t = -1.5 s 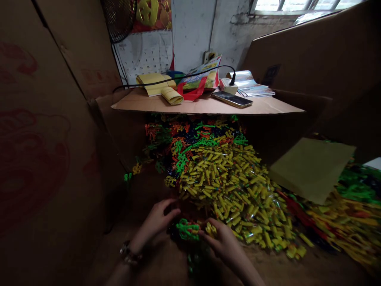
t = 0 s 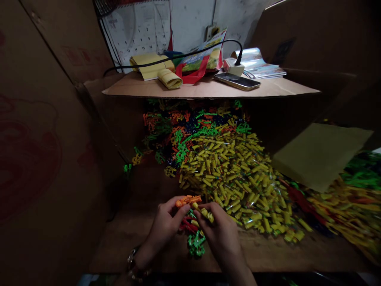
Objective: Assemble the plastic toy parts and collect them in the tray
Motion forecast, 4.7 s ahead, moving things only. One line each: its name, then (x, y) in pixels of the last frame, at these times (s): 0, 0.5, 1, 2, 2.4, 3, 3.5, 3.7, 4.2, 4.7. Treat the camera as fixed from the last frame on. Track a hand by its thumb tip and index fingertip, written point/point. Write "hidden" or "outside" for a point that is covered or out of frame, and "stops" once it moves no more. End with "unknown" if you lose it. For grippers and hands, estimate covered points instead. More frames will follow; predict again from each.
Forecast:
orange plastic toy part: (188, 201) (183, 217) (183, 217) (183, 217) hidden hidden hidden hidden hidden hidden
green plastic toy part: (127, 168) (127, 168) (142, 178) (188, 210) (187, 211) (187, 211) (187, 211) (187, 211) (187, 211) hidden
yellow plastic toy part: (170, 171) (170, 171) (170, 171) (170, 171) (172, 171) (184, 190) (190, 208) (191, 214) hidden hidden
dark blue plastic toy part: hidden hidden hidden hidden hidden hidden hidden hidden (183, 186) (193, 201)
small handful of yellow tubes: (205, 213) (210, 218) (201, 215) (205, 211) (200, 214) (195, 194) hidden hidden hidden hidden
left hand: (188, 202)/(190, 197) (149, 182)/(147, 177) unknown
right hand: (198, 211)/(198, 212) (202, 213)/(206, 218) (201, 217)/(196, 206) (198, 213)/(197, 212) (202, 214)/(201, 215) (198, 199)/(197, 196) (197, 208)/(196, 207) (204, 209)/(203, 207) (224, 213)/(221, 212) (211, 205)/(211, 203)

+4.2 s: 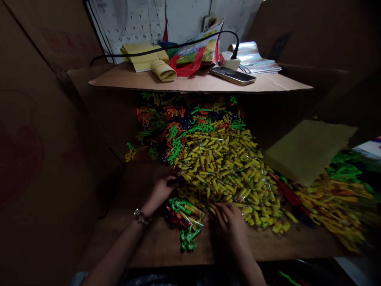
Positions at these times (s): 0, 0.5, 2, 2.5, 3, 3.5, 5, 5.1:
dark blue plastic toy part: (177, 182) (186, 198) hidden hidden hidden hidden hidden hidden
bunch of assembled plastic toys: hidden hidden (188, 216) (180, 225) (173, 231) (146, 224) outside outside
left hand: (178, 183)/(180, 181) (191, 202)/(190, 196) (185, 218)/(185, 203) (169, 246)/(181, 208) (155, 244)/(177, 216) (144, 240)/(148, 210) outside/(279, 267) outside
right hand: (216, 208)/(214, 207) (203, 201)/(204, 198) (195, 236)/(191, 228) (186, 240)/(185, 225) (181, 248)/(184, 233) (187, 234)/(188, 241) outside outside

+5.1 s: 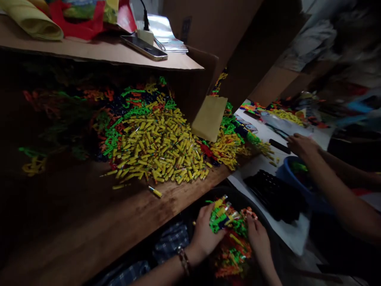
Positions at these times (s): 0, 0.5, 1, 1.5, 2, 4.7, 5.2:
round black tray of toys: (232, 242) (229, 232) (230, 238) (245, 260) (234, 233) hidden (223, 202)
left hand: (223, 233)/(215, 203) (254, 263)/(247, 224) (195, 222)/(191, 207) (207, 242)/(199, 223) (194, 228)/(186, 205) unknown
right hand: (248, 213)/(245, 219) (267, 219)/(261, 218) (262, 262)/(261, 261) outside/(292, 280) (306, 276)/(297, 264) unknown

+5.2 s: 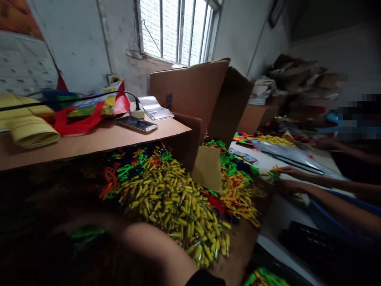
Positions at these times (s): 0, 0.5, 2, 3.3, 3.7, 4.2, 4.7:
heap of multicoloured plastic parts: hidden (31, 266) (57, 241) stops

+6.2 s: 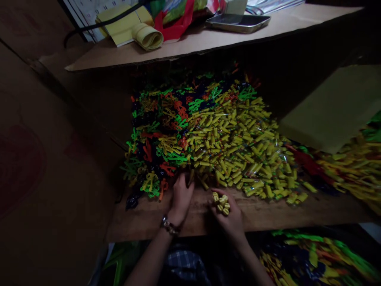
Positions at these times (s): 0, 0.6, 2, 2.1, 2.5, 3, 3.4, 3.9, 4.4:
bundle of yellow tubes: (221, 203) (224, 204) (192, 174) (186, 177) (182, 174) (201, 199) (199, 204) (203, 217) (211, 201)
red plastic toy part: hidden hidden hidden hidden hidden (173, 193) (173, 193) (174, 187) (180, 199)
left hand: (192, 183)/(191, 176) (205, 197)/(197, 190) (168, 177)/(167, 173) (170, 179)/(169, 174) (170, 177)/(169, 173) (193, 194)/(195, 183) (191, 203)/(196, 191) (176, 191)/(176, 179) (189, 197)/(185, 187)
right hand: (212, 202)/(213, 193) (211, 201)/(214, 194) (189, 178)/(187, 166) (187, 181)/(184, 169) (182, 180)/(181, 172) (194, 202)/(200, 184) (196, 207)/(203, 186) (204, 218)/(200, 204) (198, 208)/(205, 186)

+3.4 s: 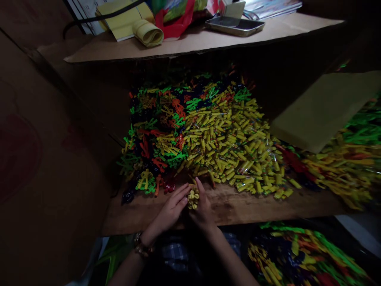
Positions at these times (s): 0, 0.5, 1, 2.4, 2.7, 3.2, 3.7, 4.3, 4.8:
bundle of yellow tubes: (193, 198) (196, 210) (204, 194) (214, 196) (212, 193) (198, 188) (212, 188) (212, 193) (207, 197)
red plastic toy part: (169, 188) (170, 181) (175, 191) (168, 197) stops
yellow plastic toy part: (145, 180) (145, 180) (145, 180) (145, 180) (145, 180) (145, 173) (174, 177) (188, 184) (182, 190)
left hand: (185, 197)/(191, 186) (171, 186)/(172, 174) (184, 191)/(181, 182) (180, 196)/(181, 187) (169, 181)/(168, 175) (147, 179)/(145, 174) (181, 182)/(173, 173) (189, 186)/(189, 181) (184, 193)/(185, 190)
right hand: (190, 201)/(197, 180) (197, 212)/(194, 197) (192, 200)/(199, 181) (204, 204)/(209, 188) (206, 199)/(207, 186) (200, 194)/(197, 182) (201, 191)/(208, 184) (200, 196)/(206, 190) (195, 202)/(201, 192)

